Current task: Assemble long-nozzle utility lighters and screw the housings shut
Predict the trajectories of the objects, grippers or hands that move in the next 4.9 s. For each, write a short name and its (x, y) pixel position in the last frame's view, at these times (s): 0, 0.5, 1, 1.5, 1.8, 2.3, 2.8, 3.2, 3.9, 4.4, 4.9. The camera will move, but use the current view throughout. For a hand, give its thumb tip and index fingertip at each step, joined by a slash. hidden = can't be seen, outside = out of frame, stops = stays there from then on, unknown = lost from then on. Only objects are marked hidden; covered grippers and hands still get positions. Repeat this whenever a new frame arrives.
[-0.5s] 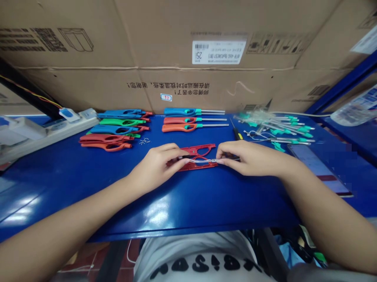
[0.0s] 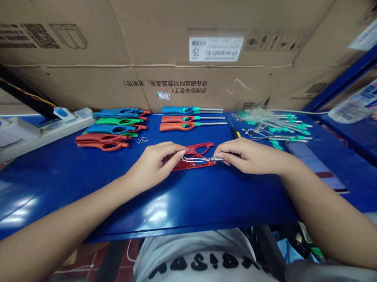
metal nozzle with green tip and wires: (219, 159) (218, 159) (217, 161) (217, 162) (216, 163) (227, 160) (228, 160) hidden hidden hidden (228, 160)
left hand: (185, 154)/(189, 153) (185, 154)/(189, 154) (187, 159)/(192, 157) (187, 160)/(192, 159) (188, 159)/(192, 160) (189, 160)/(192, 161) (188, 160)/(192, 159) (186, 159)/(190, 159) (184, 160)/(187, 160) (185, 162)/(188, 163) (182, 168)/(185, 169)
right hand: (218, 157)/(224, 167) (214, 157)/(220, 167) (219, 161)/(217, 164) (219, 159)/(223, 166) (223, 161)/(224, 169) (204, 168)/(204, 166) (202, 166)/(202, 165) (206, 172)/(207, 169) (203, 166)/(202, 166) (204, 166)/(202, 165) (203, 166)/(198, 162)

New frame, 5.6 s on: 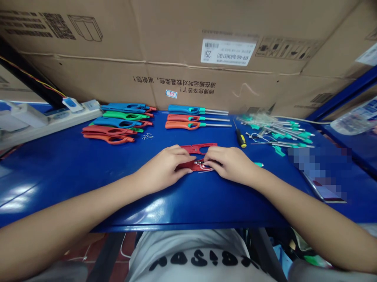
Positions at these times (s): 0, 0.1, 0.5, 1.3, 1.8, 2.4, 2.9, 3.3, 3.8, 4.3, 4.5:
metal nozzle with green tip and wires: (240, 164) (240, 165) (239, 164) (226, 166) (225, 166) (234, 163) stops
green plastic trigger: hidden hidden hidden hidden hidden hidden hidden (237, 127) (202, 161) (199, 162) (198, 163)
left hand: (192, 170)/(199, 163) (192, 170)/(199, 162) (192, 169)/(193, 168) (183, 172)/(199, 170) (183, 172)/(200, 170) (180, 169)/(198, 168) (178, 167)/(197, 167) (184, 168)/(193, 163) (190, 167)/(196, 161) stops
right hand: (207, 162)/(207, 165) (207, 162)/(207, 166) (205, 162)/(205, 165) (210, 169)/(210, 171) (211, 169)/(211, 170) (255, 128)/(256, 123) (256, 131)/(255, 133) (241, 130)/(242, 134) (210, 163)/(210, 165) (207, 164)/(207, 168) (206, 164)/(206, 168)

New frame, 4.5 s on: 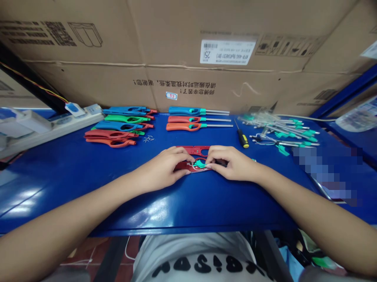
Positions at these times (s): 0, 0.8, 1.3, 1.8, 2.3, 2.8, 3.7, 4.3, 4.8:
red lighter housing half: (188, 166) (188, 167) (188, 168) (187, 168) (188, 168) (187, 168) (188, 168) (191, 171) (194, 172)
green plastic trigger: (200, 164) (199, 165) (199, 166) (198, 166) (198, 166) (197, 167) (198, 167) (207, 168) (206, 170)
left hand: (190, 170)/(196, 163) (190, 171)/(196, 164) (189, 171)/(196, 164) (189, 172)/(194, 164) (188, 171)/(195, 163) (189, 171)/(195, 165) (191, 172)/(196, 165) (197, 176)/(200, 168) (196, 178)/(199, 175)

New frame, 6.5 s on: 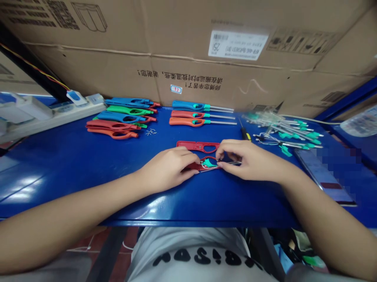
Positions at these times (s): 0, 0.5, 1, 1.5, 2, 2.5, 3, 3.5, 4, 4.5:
metal nozzle with green tip and wires: (233, 163) (231, 165) (255, 159) stops
clear gas tank with valve: hidden hidden hidden (262, 121) (204, 164) (195, 152) (195, 155) (194, 158) (195, 154) (195, 157)
left hand: (196, 171)/(199, 168) (195, 170)/(199, 165) (191, 171)/(197, 160) (192, 168)/(197, 161) (204, 169)/(207, 166) (195, 145)/(195, 158) (201, 156)/(196, 160) (201, 161)/(196, 160) (199, 153)/(197, 161) (200, 157)/(200, 162)
right hand: (221, 165)/(218, 163) (221, 156)/(221, 154) (268, 127)/(273, 131) (259, 127)/(264, 129) (203, 168)/(204, 162) (207, 168)/(206, 168) (206, 162)/(208, 162) (206, 161)/(207, 162) (207, 158)/(207, 159) (208, 156)/(210, 159)

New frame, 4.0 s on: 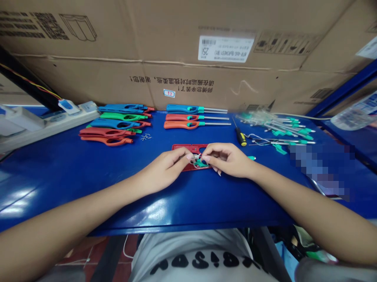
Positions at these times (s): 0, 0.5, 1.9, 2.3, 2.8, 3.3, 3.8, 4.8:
left hand: (194, 156)/(193, 164) (195, 159)/(196, 165) (194, 158)/(195, 162) (195, 159)/(195, 163) (196, 160)/(196, 165) (196, 158)/(196, 162) (197, 160)/(199, 163) (199, 161)/(201, 167)

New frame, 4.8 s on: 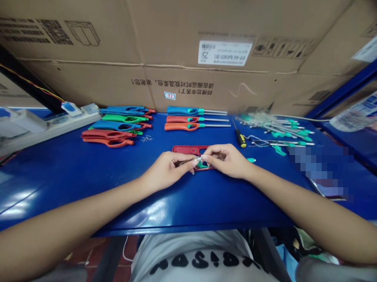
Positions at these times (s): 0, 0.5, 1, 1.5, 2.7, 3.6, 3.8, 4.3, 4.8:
left hand: (200, 163)/(201, 168) (193, 161)/(197, 158) (188, 166)/(190, 164) (186, 169)/(190, 167) (188, 167)/(186, 167) (187, 167)/(188, 167) (187, 165)/(190, 166) stops
right hand: (200, 158)/(205, 162) (203, 151)/(203, 156) (203, 152)/(202, 156) (203, 162)/(196, 160) (207, 176)/(193, 172) (205, 173)/(190, 170) (204, 168)/(192, 165) (206, 166)/(197, 163) (204, 168)/(194, 167)

